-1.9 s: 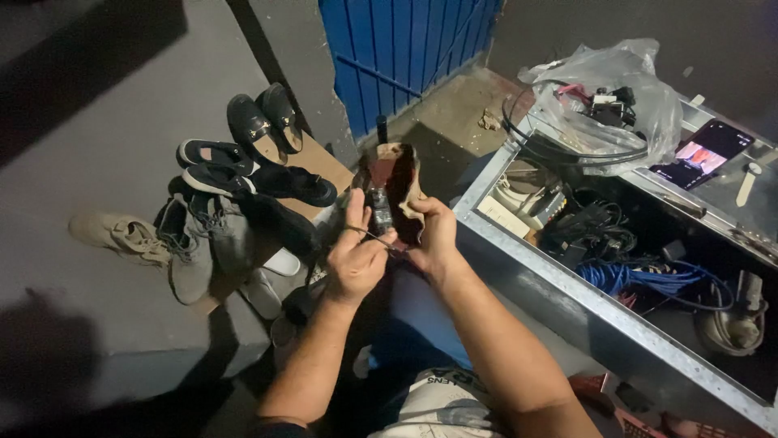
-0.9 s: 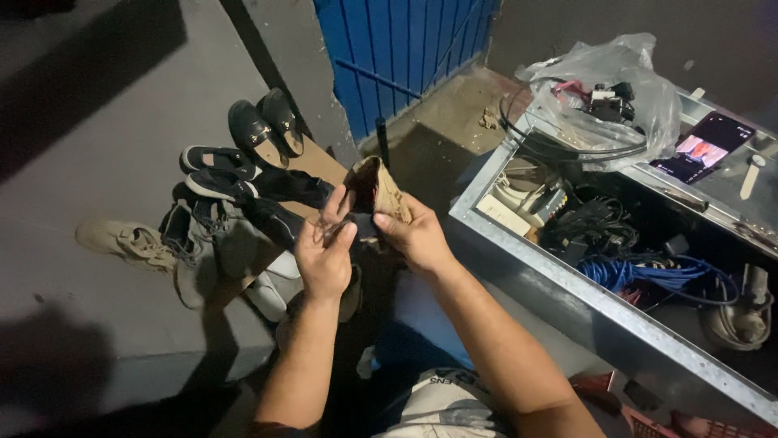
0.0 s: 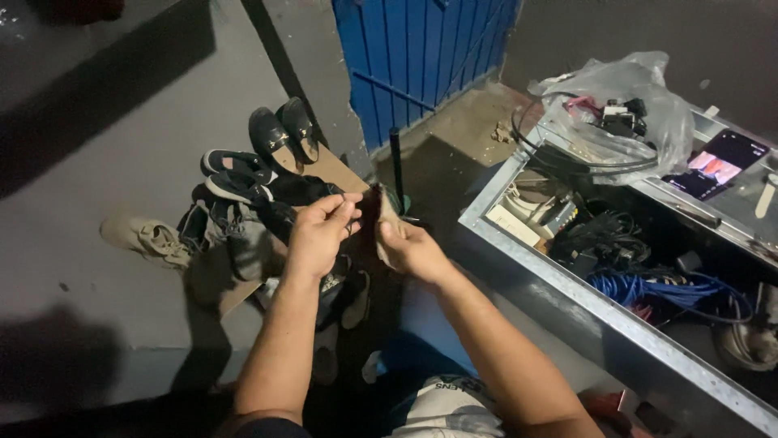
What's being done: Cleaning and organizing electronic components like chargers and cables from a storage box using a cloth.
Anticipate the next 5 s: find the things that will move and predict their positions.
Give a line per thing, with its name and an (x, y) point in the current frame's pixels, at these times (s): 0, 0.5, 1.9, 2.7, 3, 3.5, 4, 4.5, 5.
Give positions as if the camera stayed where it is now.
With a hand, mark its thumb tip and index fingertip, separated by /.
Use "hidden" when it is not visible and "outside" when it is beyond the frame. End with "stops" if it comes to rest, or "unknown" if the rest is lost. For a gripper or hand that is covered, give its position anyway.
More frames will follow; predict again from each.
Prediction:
tan patterned cloth pouch: (387, 221) (376, 224) (554, 84) (510, 137) (443, 199) (523, 166) (482, 181) (452, 199) (489, 180)
left hand: (350, 203)/(359, 198) (376, 156)/(376, 137) (253, 358)/(253, 367) (270, 308)/(270, 291) (418, 241)/(421, 221) (379, 267)/(382, 266) (339, 269)/(340, 249) (402, 232)/(405, 225) (403, 242)/(401, 244)
right hand: (385, 222)/(378, 234) (374, 226)/(371, 218) (552, 71)/(527, 72) (497, 135)/(489, 104) (435, 201)/(430, 169) (504, 152)/(495, 133) (456, 184)/(454, 152) (442, 195)/(437, 170) (493, 166)/(468, 157)

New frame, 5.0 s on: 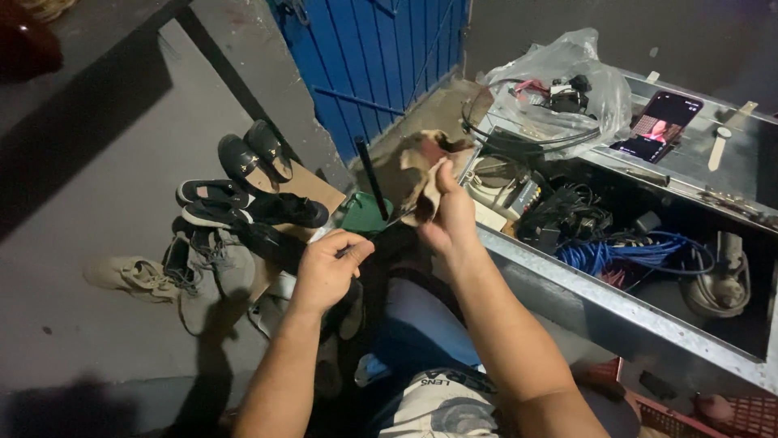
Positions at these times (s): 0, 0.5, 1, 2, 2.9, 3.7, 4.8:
tan patterned cloth pouch: (428, 173) (485, 181) (741, 308) (745, 320) stops
black power adapter with thin cord: hidden hidden (312, 242) (322, 270) (306, 258) (331, 230) (306, 228)
left hand: (369, 245)/(370, 247) (324, 230)/(337, 236) (295, 178)/(311, 182) (315, 190)/(365, 204) (277, 195)/(307, 202) (330, 242)/(331, 220) (313, 241)/(299, 217)
right hand: (446, 160)/(422, 156) (488, 189)/(494, 171) (760, 328)/outside (374, 266)/(389, 194) (333, 255)/(326, 225) (357, 230)/(348, 216) (351, 253)/(358, 255)

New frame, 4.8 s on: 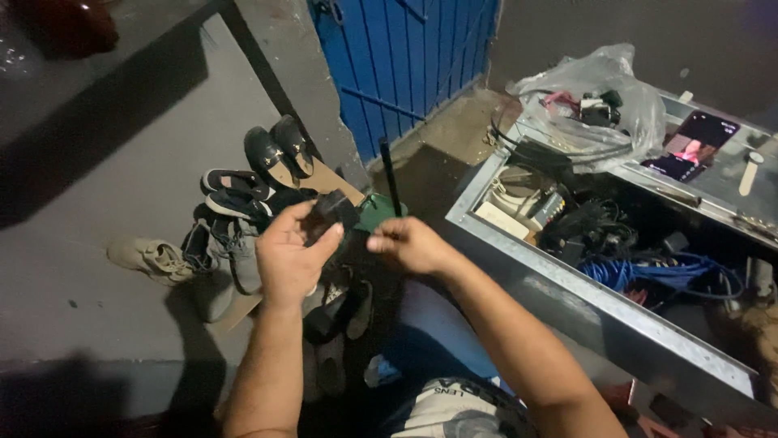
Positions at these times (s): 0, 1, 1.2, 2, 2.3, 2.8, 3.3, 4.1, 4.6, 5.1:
black power adapter with thin cord: (333, 215) (337, 198) (364, 267) (402, 282) (410, 283) (386, 238) (342, 216) (354, 208) (368, 212) (401, 232)
left hand: (338, 228)/(327, 204) (341, 203)/(330, 186) (366, 284)/(364, 255) (400, 296)/(402, 268) (397, 296)/(404, 266) (375, 250)/(372, 223) (338, 221)/(330, 203) (355, 216)/(336, 182) (364, 213)/(361, 191) (401, 240)/(390, 201)
right hand: (371, 244)/(376, 248) (412, 247)/(409, 236) (449, 199)/(453, 194) (428, 251)/(433, 242) (428, 235)/(438, 226) (417, 260)/(417, 252) (504, 266)/(503, 269) (395, 292)/(387, 290) (413, 294)/(410, 288) (429, 288)/(409, 275)

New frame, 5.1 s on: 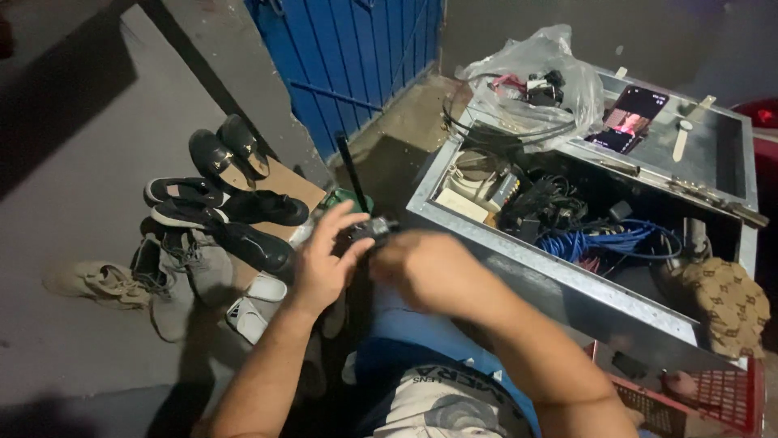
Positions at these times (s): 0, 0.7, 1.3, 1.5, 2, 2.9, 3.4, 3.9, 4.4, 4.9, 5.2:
black power adapter with thin cord: (366, 234) (389, 246) (400, 259) (401, 265) (366, 221) (366, 226) (389, 248) (405, 257) (374, 226) (410, 265) (386, 241)
left hand: (368, 242)/(352, 205) (378, 258)/(378, 230) (377, 274)/(380, 255) (390, 278)/(390, 253) (366, 232)/(358, 212) (363, 238)/(363, 211) (376, 264)/(376, 226) (392, 268)/(381, 217) (366, 240)/(358, 208) (394, 278)/(387, 224) (375, 260)/(377, 226)
right hand: (399, 287)/(379, 276) (391, 215)/(395, 212) (406, 213)/(402, 203) (396, 204)/(397, 197) (401, 288)/(398, 279) (399, 254)/(399, 250) (389, 227)/(395, 229) (399, 197)/(405, 194) (405, 284)/(406, 279) (402, 210)/(405, 204) (398, 250)/(405, 251)

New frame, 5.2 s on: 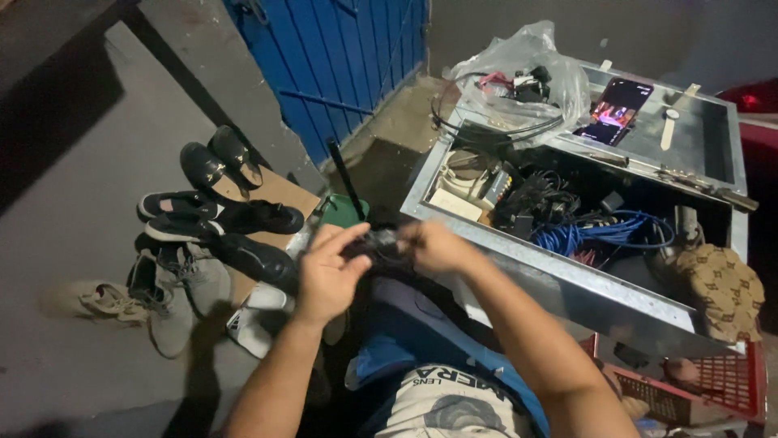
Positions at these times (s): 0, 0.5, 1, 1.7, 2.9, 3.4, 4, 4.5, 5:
black power adapter with thin cord: (378, 243) (392, 254) (355, 238) (352, 223) (389, 231) (370, 230) (384, 199) (404, 160) (473, 195)
left hand: (368, 263)/(368, 229) (368, 268)/(375, 218) (339, 249)/(338, 219) (344, 236)/(341, 211) (371, 249)/(367, 220) (360, 246)/(354, 216) (406, 263)/(420, 248) (395, 184)/(372, 130) (465, 208)/(456, 183)
right hand: (391, 251)/(398, 251) (403, 242)/(394, 230) (400, 254)/(392, 236) (423, 250)/(420, 229) (403, 246)/(412, 213) (371, 252)/(374, 230) (383, 121)/(393, 115) (472, 82)/(490, 86) (495, 225)/(505, 218)

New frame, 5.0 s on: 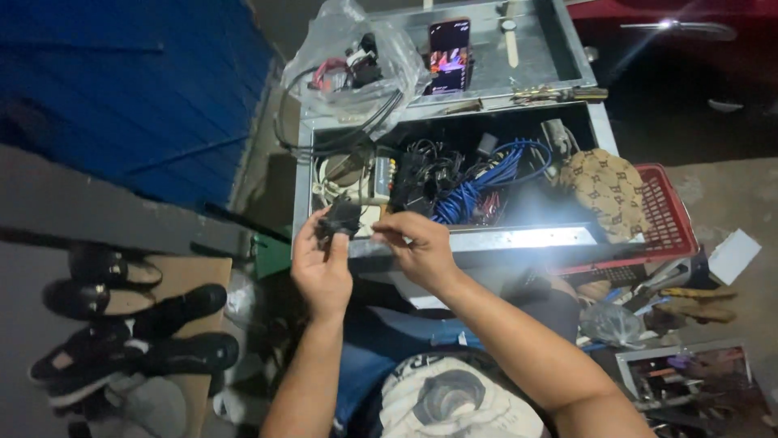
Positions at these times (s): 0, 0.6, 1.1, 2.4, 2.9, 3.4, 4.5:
black power adapter with thin cord: (342, 218) (386, 209) (440, 199) hidden hidden hidden hidden
black plug-in charger with cable: hidden hidden hidden (372, 68) (275, 8) outside (201, 224)
left hand: (343, 232)/(323, 211) (382, 224)/(374, 201) (435, 217)/(436, 188) (380, 77)/(355, 66) (272, 6)/(278, 5) outside (189, 263)/(212, 189)
right hand: (374, 239)/(380, 229) (397, 225)/(399, 209) (438, 198)/(438, 184) (584, 277)/(596, 265) (545, 267)/(543, 243) (483, 251)/(482, 231) (321, 236)/(313, 236)

